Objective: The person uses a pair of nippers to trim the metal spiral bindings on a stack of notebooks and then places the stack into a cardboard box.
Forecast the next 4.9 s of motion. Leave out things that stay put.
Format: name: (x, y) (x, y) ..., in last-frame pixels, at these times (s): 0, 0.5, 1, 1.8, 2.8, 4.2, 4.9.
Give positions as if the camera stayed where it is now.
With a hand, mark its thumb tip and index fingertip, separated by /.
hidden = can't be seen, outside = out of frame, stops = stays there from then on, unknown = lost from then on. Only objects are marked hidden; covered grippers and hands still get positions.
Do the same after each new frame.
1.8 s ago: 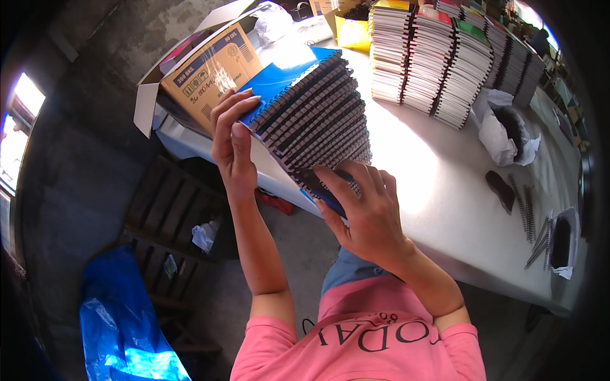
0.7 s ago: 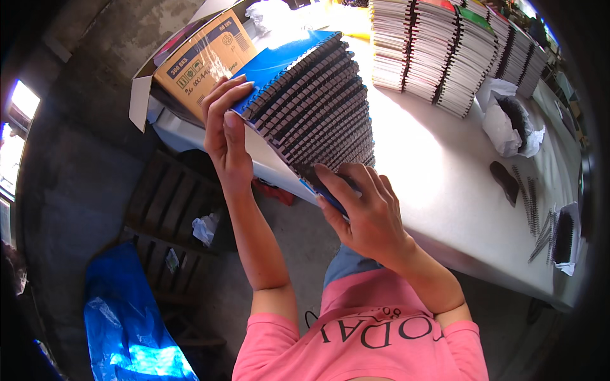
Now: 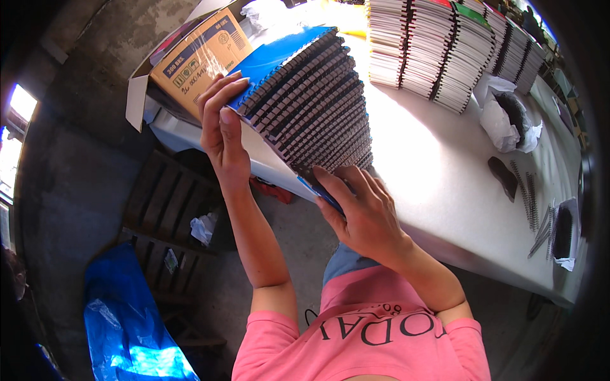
blue-handled nippers: (325, 191) (327, 191) (342, 193) (331, 190) (339, 198) (341, 203) (341, 205)
right hand: (322, 203)/(320, 172) (325, 201)/(327, 170) (331, 199)/(327, 175) (329, 205)/(325, 184) (338, 207)/(338, 180) (337, 215)/(338, 187) (339, 216)/(339, 189)

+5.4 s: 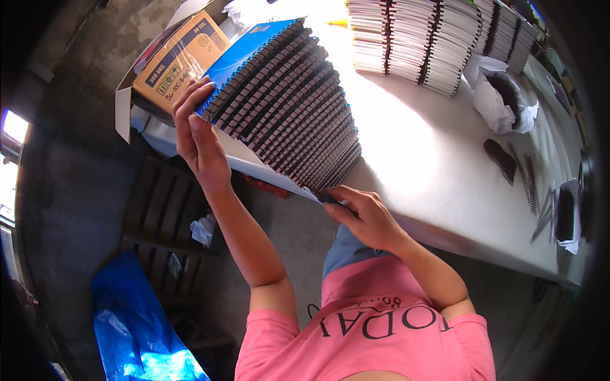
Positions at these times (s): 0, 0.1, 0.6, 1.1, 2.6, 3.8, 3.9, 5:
blue-handled nippers: (330, 199) (339, 202) (333, 204) (336, 204) (342, 206) (338, 208) (338, 208) (346, 204)
right hand: (328, 217)/(323, 194) (333, 213)/(331, 187) (330, 215)/(326, 191) (335, 211)/(333, 185) (338, 215)/(338, 189) (338, 218)/(336, 193) (338, 217)/(336, 193) (345, 213)/(341, 189)

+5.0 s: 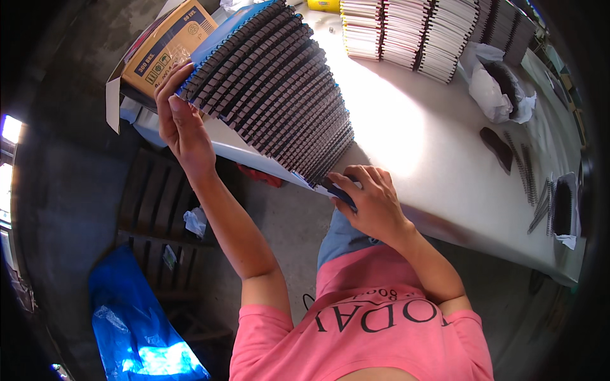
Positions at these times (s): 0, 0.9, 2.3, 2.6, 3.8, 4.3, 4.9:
stack of blue spiral notebooks: (274, 90) (273, 88) (271, 90) (272, 90) (257, 95) (276, 98) (265, 103)
blue-handled nippers: (338, 190) (337, 194) (332, 198) (337, 197) (329, 186) (452, 154) (452, 156)
left hand: (166, 99)/(185, 68) (164, 100)/(182, 69) (163, 102)/(181, 67) (164, 101)/(181, 68) (183, 109)/(165, 92) (193, 100)/(180, 76) (224, 131)/(254, 114)
right hand: (337, 199)/(333, 175) (339, 206)/(337, 181) (336, 207)/(334, 189) (336, 205)/(331, 192) (331, 200)/(334, 191) (412, 155)/(429, 133) (342, 147)/(319, 149)

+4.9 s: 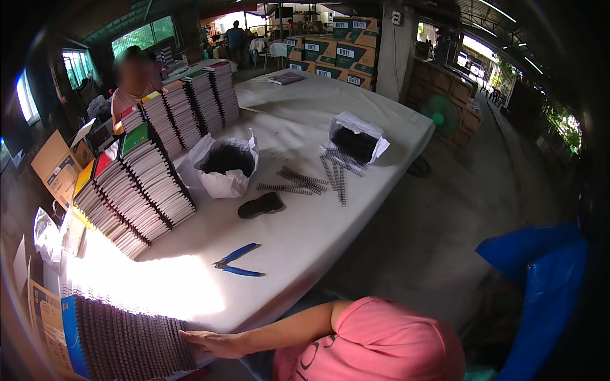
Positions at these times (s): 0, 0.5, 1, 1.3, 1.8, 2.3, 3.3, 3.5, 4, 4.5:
stack of blue spiral notebooks: (124, 341) (119, 338) (122, 338) (123, 336) (125, 339) (123, 329) (123, 319) (127, 320) (126, 320) (121, 320)
left hand: (125, 375)/(127, 352) (148, 371)/(153, 349) (151, 372)/(158, 351) outside/(162, 371) (152, 365)/(136, 356) (160, 356)/(153, 353) (206, 357)/(198, 365) (206, 356)/(192, 364) (202, 356)/(194, 365) (193, 360)/(189, 366)
right hand: (182, 331)/(179, 339) (173, 336)/(181, 342) (154, 320)/(160, 339) (147, 311)/(158, 327) (214, 371)/(182, 320) (199, 355)/(168, 303) (197, 317)/(170, 303) (199, 326)/(172, 304) (183, 329)/(168, 315) (191, 332)/(170, 312)

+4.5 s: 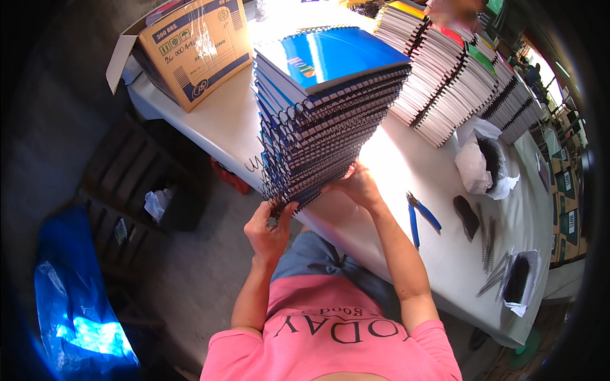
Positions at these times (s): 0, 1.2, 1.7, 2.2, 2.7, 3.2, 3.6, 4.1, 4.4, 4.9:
blue-handled nippers: (418, 214) (406, 210) (319, 227) (314, 224) (316, 222) (318, 217) stops
bunch of black spiral wire offcuts: hidden (276, 210) (269, 220) (269, 222) (268, 220) stops
left hand: (293, 204)/(282, 201) (292, 206)/(281, 202) (285, 214)/(281, 208) (286, 215)/(283, 210) (285, 214)/(283, 209) (285, 214)/(278, 204) (287, 215)/(281, 202) (283, 215)/(281, 204) (283, 211)/(282, 204) (277, 212)/(276, 201)
right hand: (322, 188)/(330, 156) (404, 223)/(416, 202) (328, 243)/(329, 215) (317, 237)/(323, 212) (322, 234)/(328, 214) (320, 230)/(326, 205) (316, 226)/(318, 208) (318, 227)/(322, 202) stops

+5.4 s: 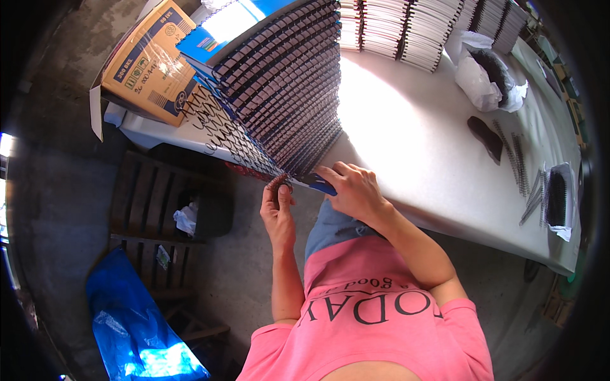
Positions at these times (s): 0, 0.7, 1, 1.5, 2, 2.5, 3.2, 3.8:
blue-handled nippers: (317, 183) (316, 185) (327, 183) (315, 183) (320, 179) (313, 179) (317, 176) (305, 179)
bunch of black spiral wire offcuts: (274, 194) (275, 193) (285, 199) (268, 195) (267, 197) (268, 197) (274, 191) (261, 192)
left hand: (285, 186)/(285, 178) (283, 188)/(284, 179) (273, 199)/(283, 188) (271, 182)/(276, 179) (277, 181)/(276, 175) (277, 182)/(277, 175) (253, 183)/(269, 173) (269, 177)/(267, 170)
right hand: (331, 190)/(322, 171) (325, 192)/(318, 172) (332, 193)/(325, 166) (324, 190)/(315, 165) (327, 186)/(319, 162) (316, 187)/(311, 165) (322, 183)/(317, 155) (314, 185)/(309, 163)

